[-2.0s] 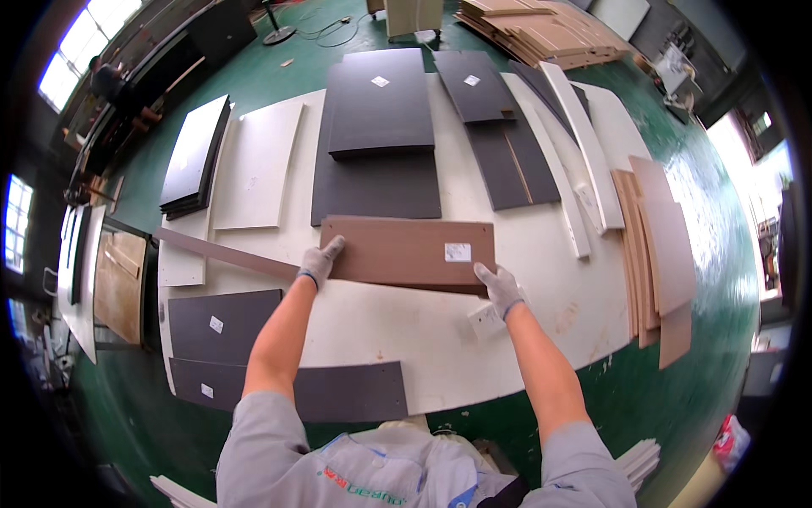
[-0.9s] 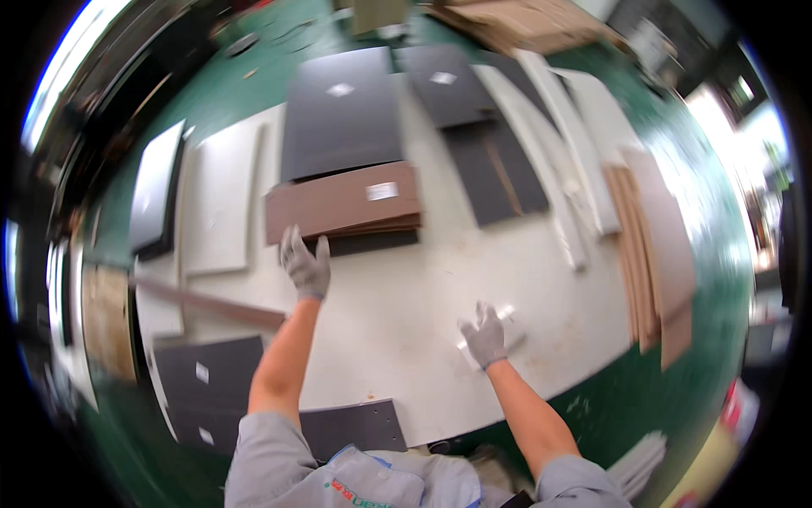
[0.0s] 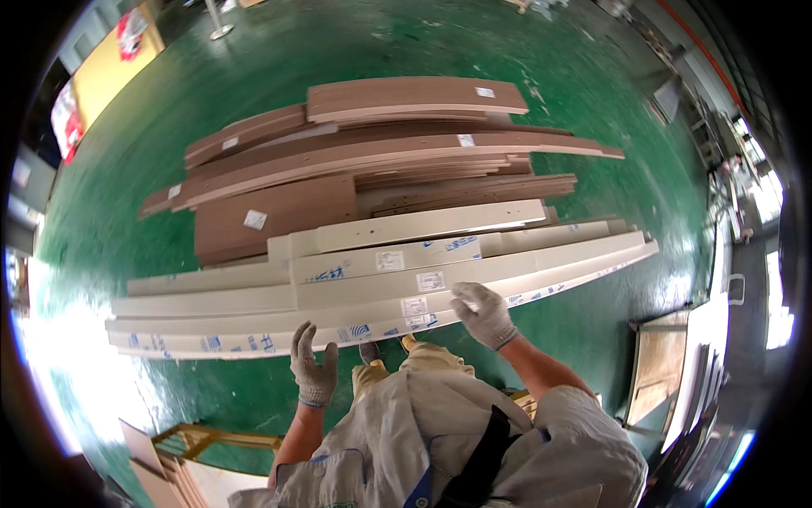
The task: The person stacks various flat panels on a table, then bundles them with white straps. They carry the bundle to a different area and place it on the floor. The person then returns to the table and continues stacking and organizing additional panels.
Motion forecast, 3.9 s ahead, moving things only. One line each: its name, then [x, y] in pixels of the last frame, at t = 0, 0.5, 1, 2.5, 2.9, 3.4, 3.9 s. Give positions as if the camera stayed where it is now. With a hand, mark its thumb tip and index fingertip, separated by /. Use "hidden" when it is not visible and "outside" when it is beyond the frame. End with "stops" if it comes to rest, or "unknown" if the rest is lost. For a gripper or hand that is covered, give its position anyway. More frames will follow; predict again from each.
bundle of narrow brown boards: [246, 135] [246, 135] [246, 135] [246, 135] [249, 138] [249, 141] [251, 109]
left hand: [328, 346]/[310, 326] [371, 204]/[362, 199] [392, 211]/[376, 209] [249, 155]/[237, 140] [250, 153]/[244, 122] [247, 155]/[248, 129] [229, 149]/[229, 113]
right hand: [454, 306]/[455, 293] [590, 205]/[591, 202] [564, 185]/[565, 191] [543, 187]/[549, 177] [488, 260]/[504, 247] [438, 290]/[455, 272] [370, 279]/[383, 263]

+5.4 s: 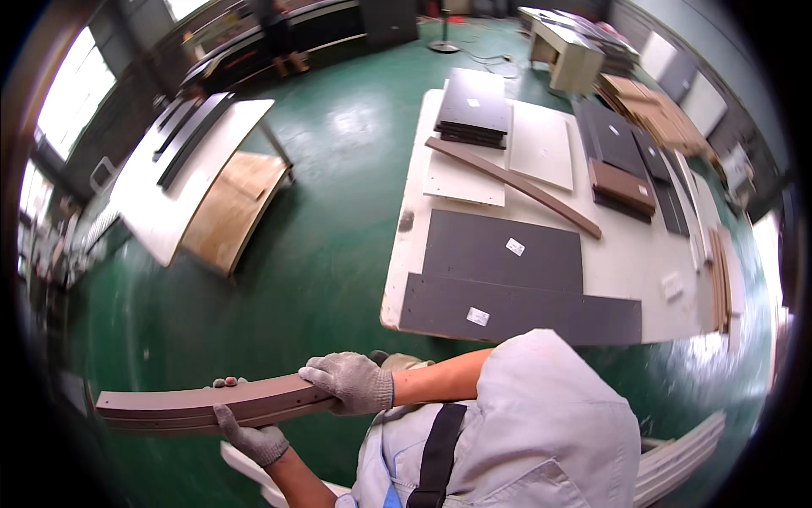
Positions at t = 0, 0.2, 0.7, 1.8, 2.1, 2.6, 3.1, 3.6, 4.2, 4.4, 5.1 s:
stack of short brown panels: [622, 185] [622, 185] [622, 185] [622, 185] [622, 185] [622, 185] [622, 185] [622, 200] [619, 202] [616, 207] [606, 163]
stack of large dark gray panels: [613, 144] [613, 144] [613, 144] [613, 144] [613, 144] [613, 144] [613, 144] [613, 145] [612, 146] [610, 147] [596, 125]
bundle of narrow brown boards: [218, 408] [193, 289] [231, 160] [409, 31] [470, 36] [558, 90] [583, 132] [573, 135] [590, 125] [586, 126] [579, 103]
left hand: [225, 404]/[220, 383] [188, 296]/[201, 277] [194, 160]/[205, 167] [384, 24]/[385, 29] [457, 26]/[457, 31] [553, 73]/[550, 79] [578, 113]/[581, 112] [574, 108]/[574, 112] [590, 110]/[585, 117] [592, 114]/[584, 119] [583, 99]/[576, 106]
right hand: [336, 402]/[309, 372] [302, 326]/[284, 297] [287, 161]/[293, 159] [445, 42]/[450, 51] [489, 52]/[493, 60] [561, 101]/[561, 106] [581, 142]/[575, 142] [612, 191]/[615, 214] [622, 200]/[619, 221] [622, 209]/[617, 230] [616, 168]/[612, 185]

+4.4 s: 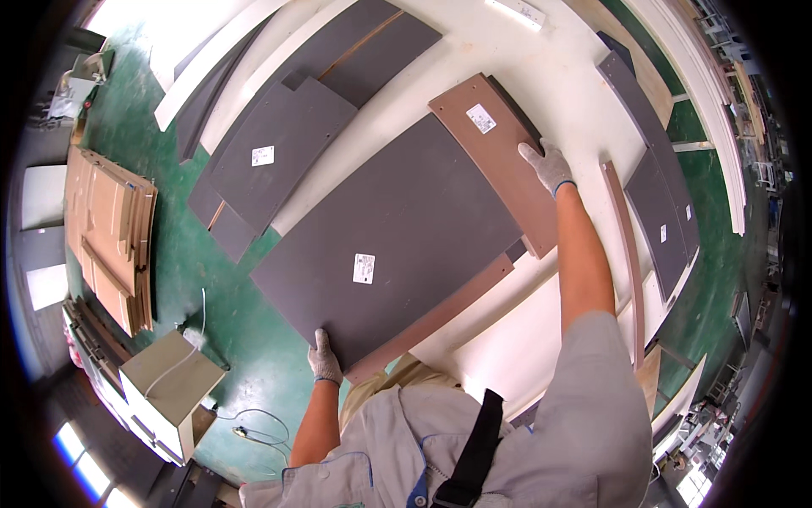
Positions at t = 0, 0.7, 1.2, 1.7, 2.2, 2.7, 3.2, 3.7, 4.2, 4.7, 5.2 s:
stack of short brown panels: [502, 159] [466, 229] [392, 275] [228, 308] [155, 366] [156, 409] [151, 406] [144, 415] [138, 426] [135, 416] [137, 409]
stack of large dark gray panels: [390, 248] [354, 305] [296, 343] [223, 397] [197, 429] [199, 453] [191, 446] [192, 441] [179, 443] [179, 437] [179, 434]
bundle of narrow brown boards: [434, 320] [392, 371] [336, 412] [275, 433] [221, 446] [209, 461] [194, 448] [195, 441] [179, 437] stops
left hand: [317, 329]/[322, 327] [271, 357]/[284, 350] [234, 380]/[252, 374] [215, 444]/[230, 436] [228, 474]/[240, 464] [237, 489]/[247, 480] [232, 481]/[237, 470] [221, 481]/[227, 470] [210, 471]/[216, 460] [191, 460]/[195, 456] [189, 462]/[188, 456]
right hand: [522, 148]/[544, 140] [476, 205]/[487, 189] [392, 234]/[408, 222] [199, 295]/[208, 276] [137, 369]/[140, 357] [144, 415]/[145, 404] [141, 412]/[136, 398] [196, 451]/[197, 443] [198, 456]/[198, 445] [188, 443]/[192, 433] [187, 438]/[188, 427]

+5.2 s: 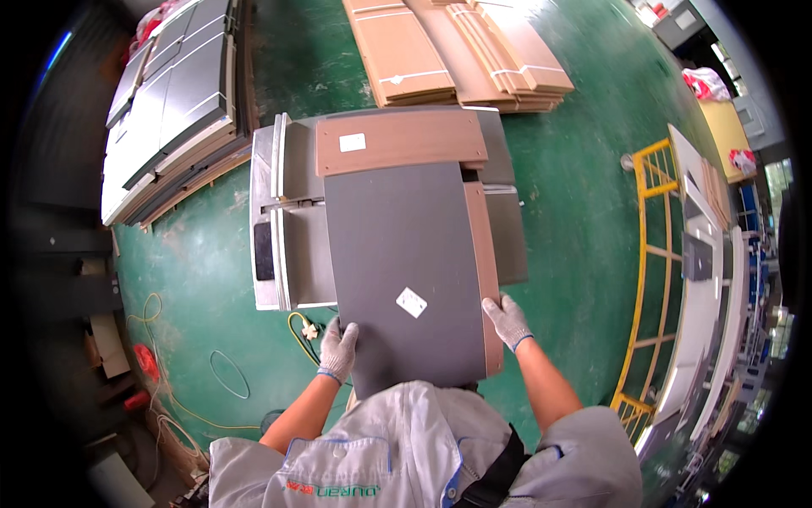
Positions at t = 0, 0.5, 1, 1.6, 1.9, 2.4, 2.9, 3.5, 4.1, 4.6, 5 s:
stack of short brown panels: [401, 140] [401, 146] [402, 146] [402, 147] [401, 146] [374, 184] stops
stack of large dark gray panels: [406, 264] [404, 264] [404, 264] [404, 264] [398, 271] [375, 308] [359, 310] [365, 305] stops
bundle of narrow brown boards: [485, 278] [487, 276] [487, 276] [487, 276] [484, 286] [453, 329] [444, 324] [423, 273] [394, 348] stops
white plastic strap: [502, 189] [502, 189] [502, 189] [502, 189] [502, 189] [502, 189] [493, 189] [388, 182] [306, 183] [227, 137] [227, 197]
left hand: [353, 323]/[349, 308] [330, 167]/[328, 166] [333, 166]/[328, 168] [345, 316]/[334, 302] [355, 340]/[352, 343] [328, 376]/[326, 374] [319, 386]/[320, 377] [326, 382]/[328, 378] [238, 203]/[238, 200] [183, 203]/[191, 201] [100, 235]/[99, 231]
right hand: [488, 296]/[499, 286] [471, 150]/[478, 150] [472, 153]/[475, 151] [496, 277]/[494, 278] [473, 317]/[477, 310] [444, 359]/[450, 348] [517, 184]/[533, 199] [336, 180]/[337, 163] [343, 176]/[348, 161] [349, 173]/[356, 159] [349, 170]/[358, 158]

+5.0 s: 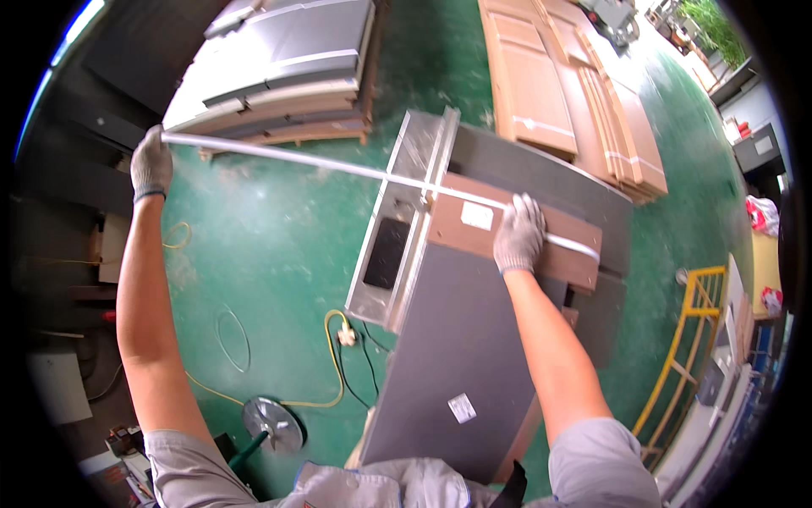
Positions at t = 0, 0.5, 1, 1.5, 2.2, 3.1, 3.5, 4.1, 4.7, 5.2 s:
stack of short brown panels: [515, 227] [515, 227] [515, 227] [515, 227] [515, 227] [524, 231] [526, 227] [544, 198] [532, 175] [532, 175]
stack of large dark gray panels: [468, 351] [468, 351] [468, 351] [468, 351] [468, 351] [463, 355] [451, 345] [481, 324] [488, 297] [488, 297]
bundle of narrow brown boards: [533, 417] [533, 417] [533, 417] [533, 417] [533, 417] [540, 402] [534, 396] [565, 370] [559, 345] [559, 345]
white plastic strap: [362, 171] [404, 48] [425, 36] [410, 78] [488, 217] [531, 233] [529, 227] [546, 198] [532, 172] [532, 172]
white plastic strap: hidden hidden hidden hidden hidden hidden hidden hidden [623, 283] [642, 210]
left hand: [165, 137]/[165, 132] [344, 159]/[348, 171] [356, 158]/[355, 169] [407, 225]/[402, 221] [388, 422]/[384, 407] [365, 411]/[377, 407] [357, 405]/[363, 402] [386, 388]/[390, 388] [358, 354]/[349, 345] [550, 323]/[580, 307]
right hand: [509, 207]/[518, 197] [507, 208]/[517, 197] [508, 209]/[517, 198] [504, 214]/[514, 199] [486, 219]/[506, 199] [512, 454]/[502, 448] [481, 456]/[483, 448] [510, 435]/[510, 430] [609, 312]/[623, 323] [587, 216]/[587, 216]

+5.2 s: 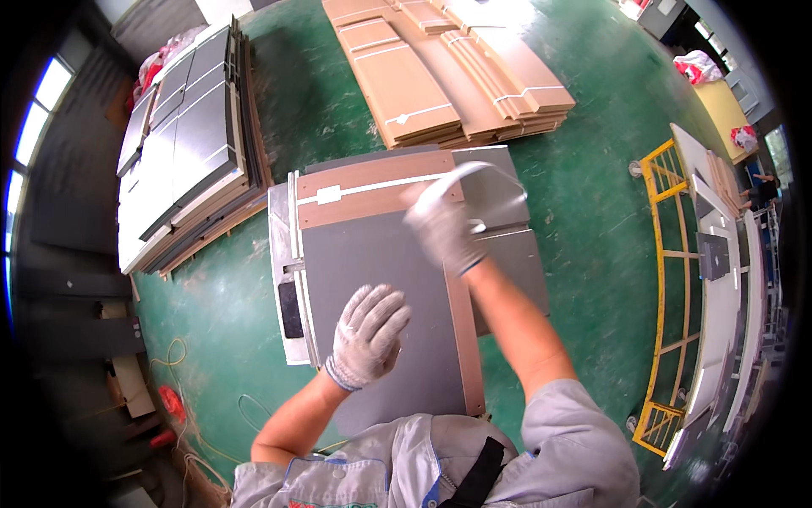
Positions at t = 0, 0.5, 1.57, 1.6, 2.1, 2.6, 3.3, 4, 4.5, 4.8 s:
stack of short brown panels: [378, 187] [378, 187] [378, 187] [378, 187] [378, 187] [377, 184] [378, 180] [377, 181] [375, 160] [374, 166]
stack of large dark gray panels: [383, 307] [383, 307] [383, 307] [383, 307] [383, 307] [383, 308] [381, 305] [382, 304] [380, 281] [378, 290]
bundle of narrow brown boards: [464, 323] [464, 323] [464, 323] [464, 323] [464, 323] [463, 321] [459, 317] [462, 313] [459, 291] [461, 300]
white plastic strap: [378, 185] [378, 185] [378, 185] [378, 185] [378, 185] [377, 181] [378, 177] [377, 178] [375, 159] [374, 164]
white plastic strap: [476, 168] [366, 248] [435, 176] [433, 176] [376, 250] [374, 231] [373, 227] [373, 228] [371, 208] [369, 216]
left hand: [388, 327]/[404, 306] [211, 285]/[207, 272] [304, 261]/[295, 258] [307, 265]/[294, 261] [353, 396]/[341, 387] [347, 393]/[341, 389] [343, 391]/[339, 383] [340, 398]/[351, 400] [339, 380]/[348, 384] [307, 386]/[308, 386]
right hand: [419, 206]/[421, 206] [571, 197]/[566, 190] [600, 203]/[598, 195] [602, 205]/[601, 197] [484, 259]/[504, 243] [457, 368]/[469, 356] [454, 367]/[473, 349] [455, 383]/[465, 373] [453, 365]/[467, 360] [519, 233]/[548, 242]

